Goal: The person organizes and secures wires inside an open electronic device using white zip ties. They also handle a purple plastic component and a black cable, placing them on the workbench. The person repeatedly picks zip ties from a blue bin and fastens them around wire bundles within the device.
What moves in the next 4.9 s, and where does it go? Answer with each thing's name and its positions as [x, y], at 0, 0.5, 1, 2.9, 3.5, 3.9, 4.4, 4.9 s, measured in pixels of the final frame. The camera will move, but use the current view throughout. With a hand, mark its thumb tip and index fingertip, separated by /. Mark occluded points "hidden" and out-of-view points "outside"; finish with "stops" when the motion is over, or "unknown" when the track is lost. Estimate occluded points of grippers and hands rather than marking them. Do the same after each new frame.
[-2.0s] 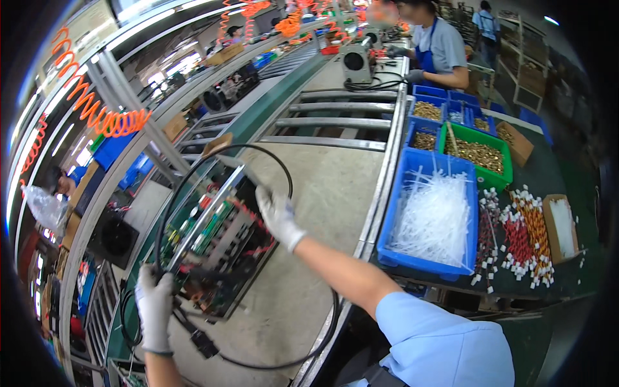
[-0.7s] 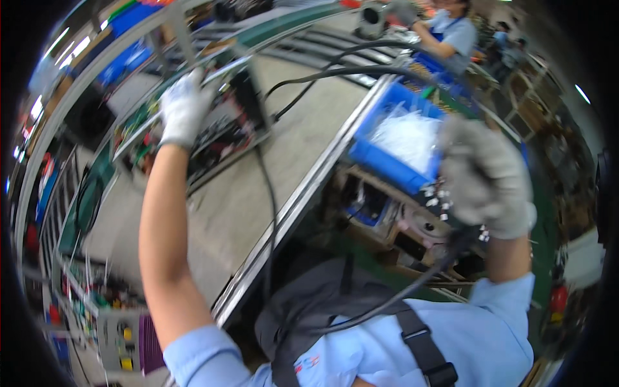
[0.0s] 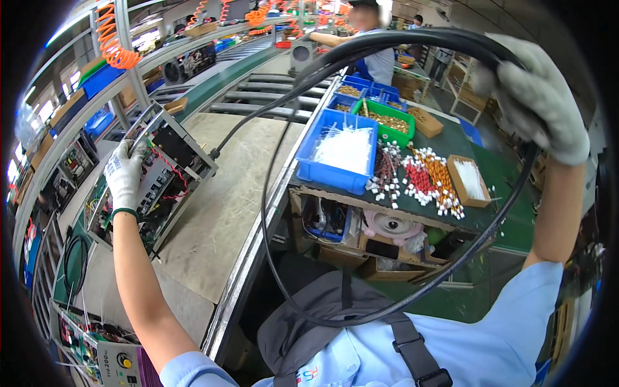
open welding machine chassis: [153, 182] [165, 188] [171, 179] stops
black power cable: [484, 53] [457, 151] [439, 65] [424, 302] [423, 256] [345, 259] [347, 268] [342, 271]
white zip tie: hidden hidden hidden hidden hidden hidden [390, 154] [348, 115]
left hand: [143, 142]/[134, 146] [238, 159]/[231, 129] [322, 128]/[310, 107] unknown
right hand: [502, 82]/[478, 81] [478, 171]/[471, 172] [451, 82]/[430, 77] [454, 332]/[454, 328] [432, 305]/[432, 306] [352, 281]/[331, 271] [370, 187]/[360, 183] [326, 133]/[324, 131]

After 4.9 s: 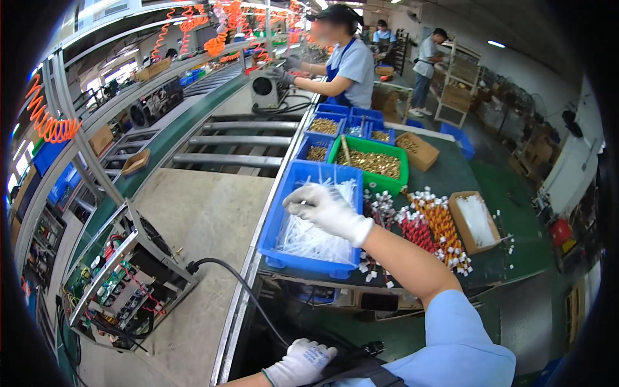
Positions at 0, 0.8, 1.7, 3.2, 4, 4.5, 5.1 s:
open welding machine chassis: [128, 281] [128, 281] [128, 281] [128, 281] [128, 281] [122, 294] [150, 337]
black power cable: [334, 356] [352, 337] [347, 312] [356, 351] [147, 189] [189, 269] [189, 269]
white zip tie: [320, 179] [349, 374] [362, 345] [347, 359] hidden hidden hidden
left hand: [326, 362]/[329, 354] [347, 357]/[333, 342] [357, 349]/[359, 340] [338, 373]/[342, 372] outside [124, 348]/[114, 343] outside
right hand: [293, 210]/[292, 205] [359, 357]/[347, 333] [378, 352]/[372, 312] [361, 370]/[345, 336] [180, 75]/[165, 77] [159, 201]/[154, 192] [183, 236]/[170, 233]

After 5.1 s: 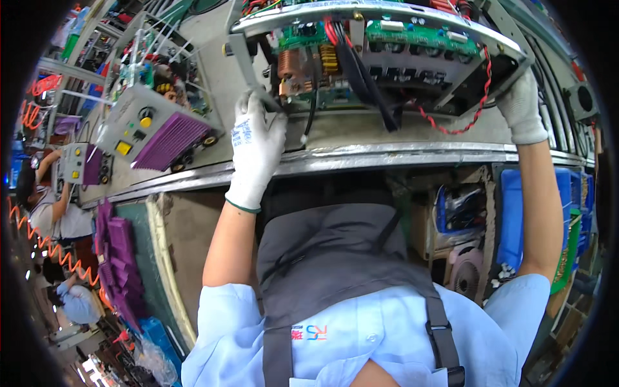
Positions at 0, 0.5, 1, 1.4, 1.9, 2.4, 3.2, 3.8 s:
black-sleeved internal wire: [311, 114] [337, 109] [306, 98] [269, 94] [293, 76] [285, 76] [279, 76] [289, 70]
left hand: [280, 118]/[264, 100] [343, 136]/[340, 141] [329, 172]/[340, 156] [305, 147]/[310, 133] [325, 87]/[326, 74] [322, 83]/[326, 73] [312, 82]/[316, 66] [238, 94]/[220, 73]
right hand: [501, 73]/[498, 57] [342, 174]/[333, 164] [331, 188]/[329, 187] [327, 144]/[311, 162] [421, 96]/[422, 70] [422, 97]/[417, 70] [442, 119]/[432, 112] [565, 286]/[562, 290]

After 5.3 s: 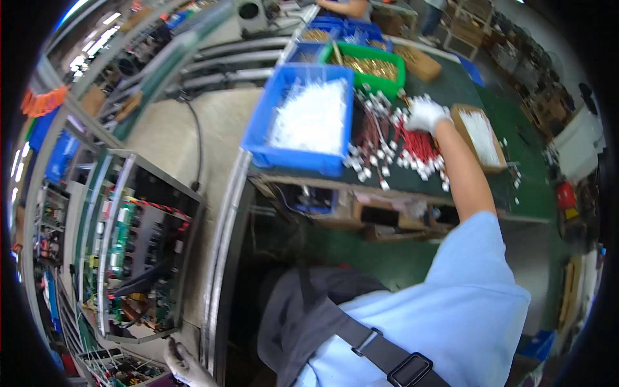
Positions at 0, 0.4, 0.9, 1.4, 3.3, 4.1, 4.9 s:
red and black twisted wire with white connectors: hidden hidden [408, 72] hidden [571, 152] [234, 330] [347, 209]
left hand: [177, 347]/[169, 341] [185, 338]/[177, 331] [187, 343]/[175, 334] [258, 327]/[251, 318] unknown
right hand: [411, 124]/[418, 112] [411, 109]/[418, 105] [405, 44]/[400, 39] [250, 331]/[228, 317] [561, 127]/[558, 120] [242, 362]/[237, 360] [334, 233]/[335, 234]

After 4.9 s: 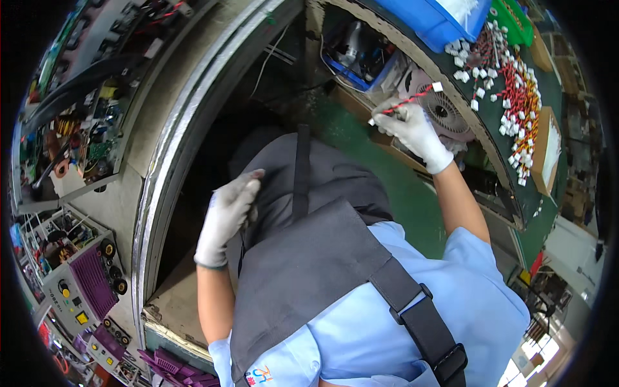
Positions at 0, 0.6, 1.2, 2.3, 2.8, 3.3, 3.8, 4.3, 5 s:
red and black twisted wire with white connectors: [406, 102] [326, 107] [556, 117] [513, 97] [517, 98] [514, 94] [512, 93] [509, 92] [511, 86]
left hand: [251, 184]/[259, 178] [263, 180]/[272, 172] [291, 106]/[289, 113] [232, 37]/[218, 42] [235, 33]/[222, 38] [235, 31]/[224, 36] [236, 30]/[223, 36] [237, 28]/[224, 33] [234, 42]/[227, 42]
right hand: [375, 117]/[374, 119] [308, 140]/[309, 135] [537, 81]/[542, 77] [500, 79]/[500, 77] [496, 76]/[499, 69] [489, 68]/[493, 62] [488, 68]/[492, 62] [485, 68]/[486, 63] [493, 67]/[496, 61]

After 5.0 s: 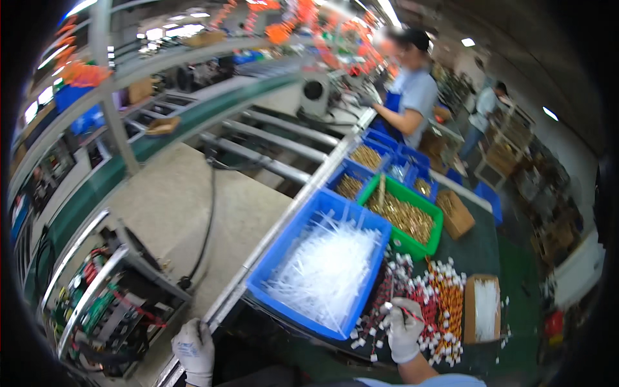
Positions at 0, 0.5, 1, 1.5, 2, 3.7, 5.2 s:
red and black twisted wire with white connectors: [411, 314] [360, 350] [418, 327] [412, 329] [367, 353] [137, 345] [144, 374]
black-sleeved internal wire: hidden [94, 363] [94, 363] [94, 363] [94, 363] [107, 346] [108, 354]
left hand: [202, 326]/[198, 324] [217, 350]/[213, 343] [180, 350]/[180, 344] [184, 351]/[183, 345] [186, 361]/[185, 355] outside outside
right hand: [392, 309]/[395, 301] [328, 343]/[329, 335] [390, 316]/[393, 306] [387, 318]/[391, 309] [334, 339]/[337, 332] [127, 344]/[121, 339] [143, 370]/[119, 359]

